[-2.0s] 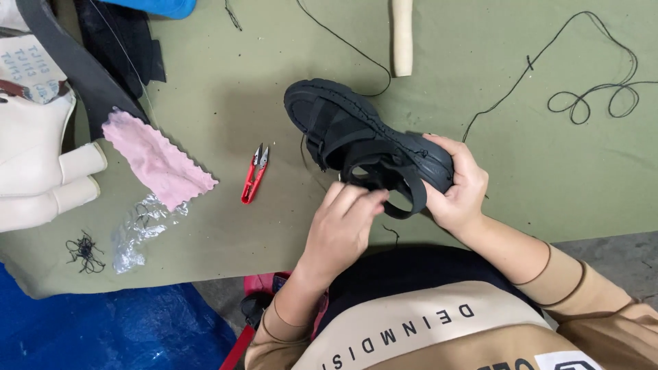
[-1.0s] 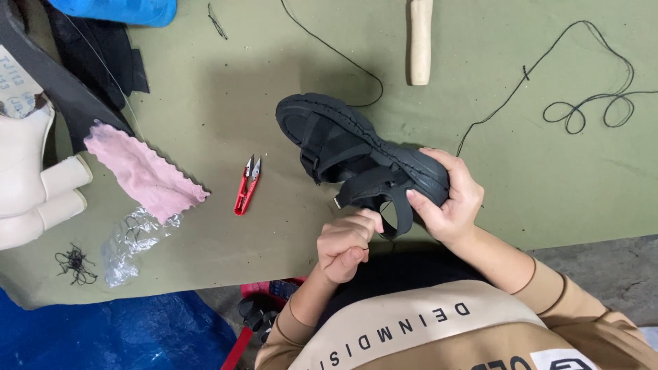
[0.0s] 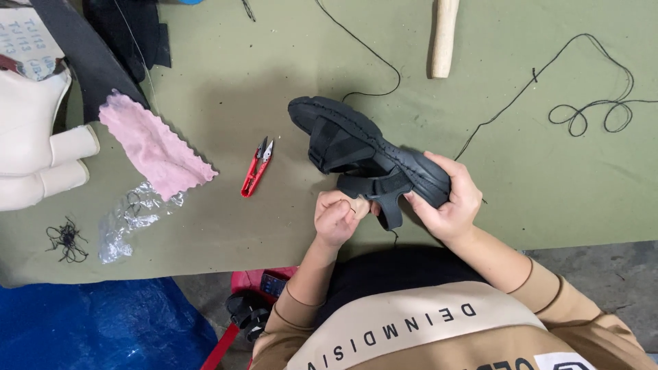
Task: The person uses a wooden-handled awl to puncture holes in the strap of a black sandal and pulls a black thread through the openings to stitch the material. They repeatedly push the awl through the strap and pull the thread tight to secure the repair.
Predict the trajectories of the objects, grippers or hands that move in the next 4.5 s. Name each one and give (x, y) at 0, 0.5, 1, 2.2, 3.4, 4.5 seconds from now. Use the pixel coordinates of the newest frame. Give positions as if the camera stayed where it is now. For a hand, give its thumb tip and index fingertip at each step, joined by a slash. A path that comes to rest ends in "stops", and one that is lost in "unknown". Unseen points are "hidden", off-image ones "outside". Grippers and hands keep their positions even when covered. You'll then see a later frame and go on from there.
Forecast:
black sandal: (368, 156) (373, 127) (365, 132) (365, 132) (393, 114) (339, 134)
wooden-handled awl: (444, 34) (444, 34) (444, 34) (444, 34) outside (367, 208)
long black thread: (518, 96) (514, 98) (495, 150) (498, 105) stops
left hand: (351, 203)/(347, 224) (269, 205)/(286, 218) (237, 160)/(220, 182) (103, 153)/(75, 106) (365, 15)/outside (359, 220)/(356, 193)
right hand: (407, 188)/(431, 156) (442, 168)/(442, 136) (521, 151)/(514, 142) (585, 138)/(588, 120) (391, 190)/(430, 129) (387, 212)/(422, 170)

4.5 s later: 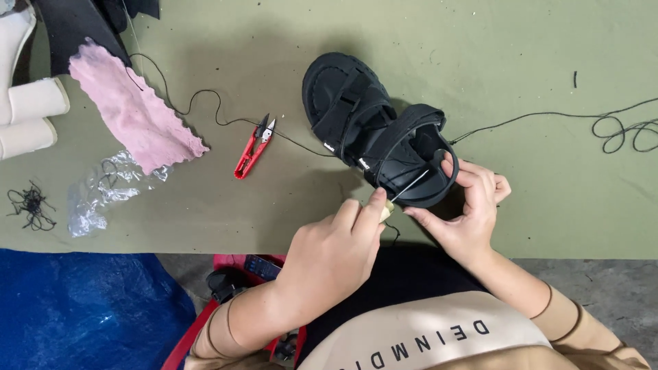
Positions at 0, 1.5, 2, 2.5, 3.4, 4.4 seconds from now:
black sandal: (376, 128) (385, 117) (390, 108) (395, 93) (381, 95) (389, 87)
wooden-handled awl: (387, 209) (388, 200) (391, 200) (393, 197) (395, 189) (396, 182)
left hand: (378, 223)/(378, 193) (385, 214)/(364, 219) (391, 215)/(373, 210) (399, 206)/(378, 201) (398, 195)/(379, 186) (400, 189)/(381, 187)
right hand: (403, 212)/(446, 171) (410, 205)/(449, 172) (422, 197)/(446, 171) (423, 192)/(444, 163) (414, 197)/(442, 168) (415, 195)/(437, 165)

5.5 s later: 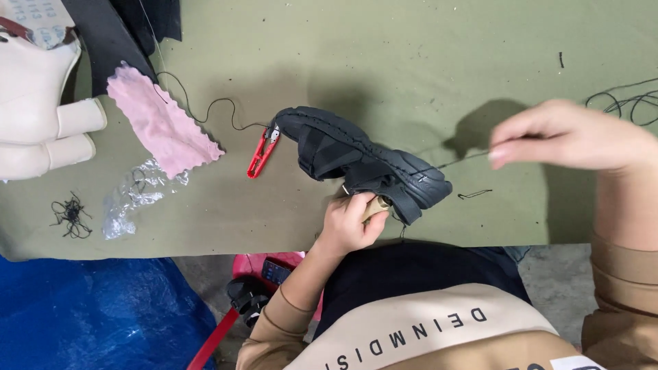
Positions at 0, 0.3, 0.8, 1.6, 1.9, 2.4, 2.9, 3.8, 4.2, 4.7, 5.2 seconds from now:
black sandal: (360, 159) (362, 160) (362, 159) (362, 157) (362, 157) (365, 159) (365, 160) (366, 146) stops
wooden-handled awl: (376, 206) (377, 206) (378, 205) (380, 203) (380, 203) (381, 203) (381, 204) (386, 194) stops
long black thread: (483, 154) (516, 111) (485, 120) (479, 132) (496, 104) (478, 148) (523, 127) (465, 145) (450, 152) (463, 154) (445, 152)
left hand: (381, 209)/(373, 197) (383, 211)/(375, 197) (384, 210)/(375, 196) (384, 208)/(376, 195) (385, 208)/(375, 194) (385, 207)/(378, 193) (387, 209)/(376, 195) (382, 198)/(385, 216) stops
right hand: (495, 154)/(500, 168) (599, 59)/(583, 77) (507, 60)/(533, 67) (494, 112)/(488, 66) (541, 79)/(527, 57) (489, 133)/(462, 128) (632, 67)/(621, 80) (453, 152)/(460, 149) (444, 162)/(450, 144) (440, 167)/(455, 139) (442, 168)/(447, 153)

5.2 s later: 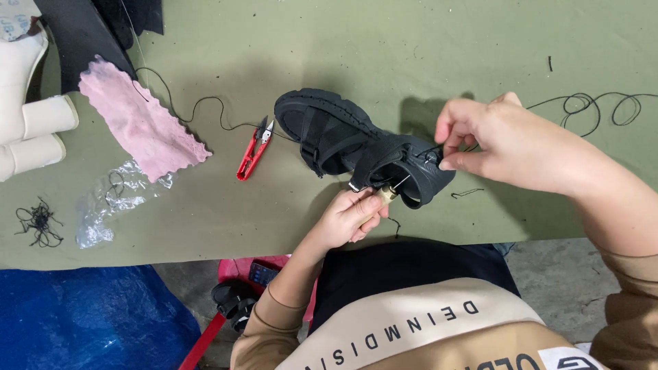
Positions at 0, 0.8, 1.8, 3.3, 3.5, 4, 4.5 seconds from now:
black sandal: (363, 144) (364, 146) (364, 119) (349, 134) (348, 136) (350, 136) (358, 132)
wooden-handled awl: (385, 195) (387, 199) (395, 176) (391, 185) (391, 190) (390, 192) (376, 223)
long black thread: (440, 150) (448, 132) (538, 99) (538, 99) (538, 99) (538, 99) (534, 118)
left hand: (379, 197)/(381, 218) (379, 190)/(392, 218) (382, 165)/(397, 192) (393, 194)/(385, 203) (385, 193)/(392, 210) (394, 202)/(384, 209) (365, 211)/(380, 240)
right hand: (443, 167)/(447, 152) (455, 153)/(448, 152) (419, 141)/(447, 132) (411, 154)/(434, 127) (410, 154)/(433, 128) (409, 156)/(434, 129) (418, 140)/(435, 117)

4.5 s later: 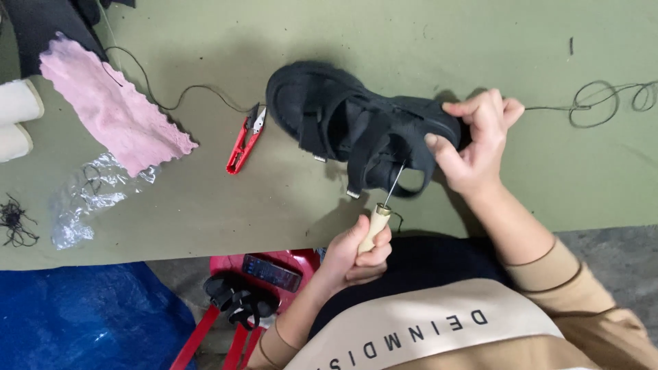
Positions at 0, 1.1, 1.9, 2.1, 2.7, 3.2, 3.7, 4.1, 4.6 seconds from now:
black sandal: (362, 123) (367, 125) (376, 108) (376, 111) (382, 113) stops
wooden-handled awl: (378, 220) (357, 220) (372, 220) (380, 212) (389, 210) (383, 204) (377, 203) (379, 206) (381, 207)
long black thread: (550, 108) (572, 109) (538, 114) (538, 114) (538, 114) (538, 114) (543, 112) stops
left hand: (366, 208)/(382, 238) (357, 231)/(351, 249) (376, 236)/(350, 248) (382, 228)/(357, 241) (397, 223)/(371, 235) (395, 218)/(368, 220) (386, 219)/(360, 215) (388, 222)/(360, 225) (390, 223)/(360, 232)
right hand: (426, 131)/(445, 106) (456, 163)/(482, 118) (427, 176)/(450, 142) (428, 177)/(450, 142) (426, 177)/(455, 135) (430, 166)/(428, 157) (439, 154)/(416, 154) (434, 148)/(415, 148) (426, 148)/(416, 149)

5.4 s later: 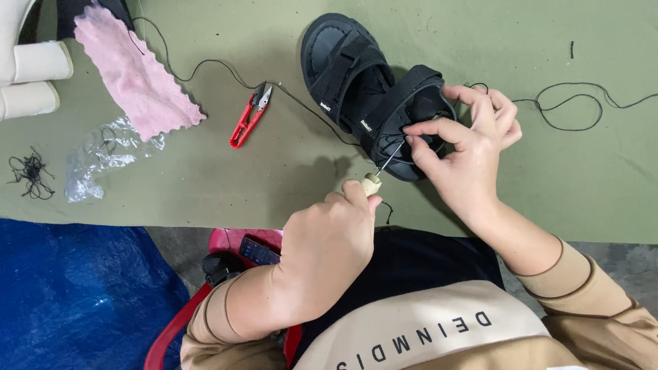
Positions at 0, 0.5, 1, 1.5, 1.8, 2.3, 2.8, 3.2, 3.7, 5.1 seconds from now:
wooden-handled awl: (371, 183) (372, 181) (370, 180) (368, 178) (367, 182) (363, 182) (363, 182) (362, 179) (364, 174) (359, 166)
left hand: (377, 199)/(345, 210) (376, 194)/(344, 212) (372, 194)/(343, 213) (369, 190)/(340, 203) (366, 194)/(335, 205) (368, 194)/(338, 203) (368, 197)/(338, 189) (367, 192)/(339, 202) (366, 189)/(341, 190) (355, 179)/(336, 168)

